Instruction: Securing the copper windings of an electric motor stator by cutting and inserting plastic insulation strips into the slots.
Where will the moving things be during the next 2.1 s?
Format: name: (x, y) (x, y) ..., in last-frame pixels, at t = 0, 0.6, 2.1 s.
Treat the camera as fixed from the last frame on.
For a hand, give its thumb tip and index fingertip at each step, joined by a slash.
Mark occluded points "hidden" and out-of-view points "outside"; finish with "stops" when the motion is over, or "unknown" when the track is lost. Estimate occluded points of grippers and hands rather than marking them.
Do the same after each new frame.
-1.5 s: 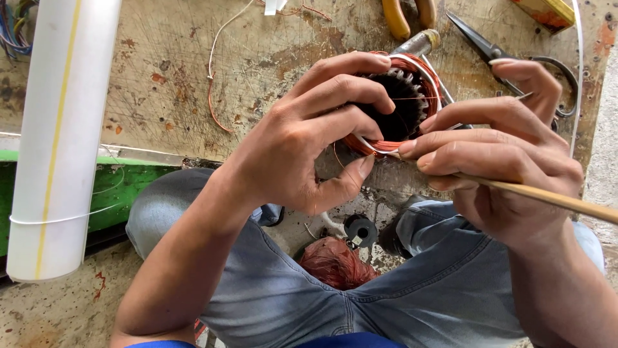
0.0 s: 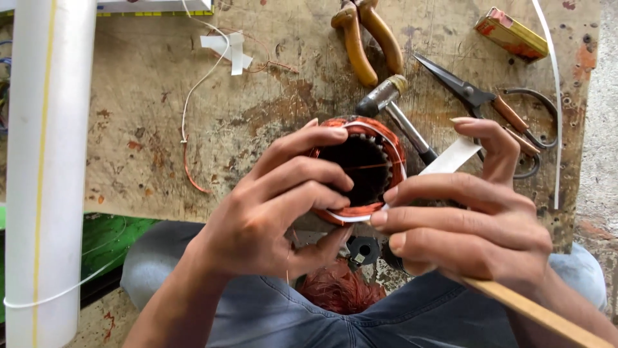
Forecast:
thin wooden stick: (526, 309) (492, 276) (487, 308)
left hand: (353, 223)/(340, 211) (339, 201)/(344, 208) (325, 213)/(341, 215)
right hand: (415, 259)/(391, 246) (418, 246)/(399, 246) (404, 258)/(384, 247)

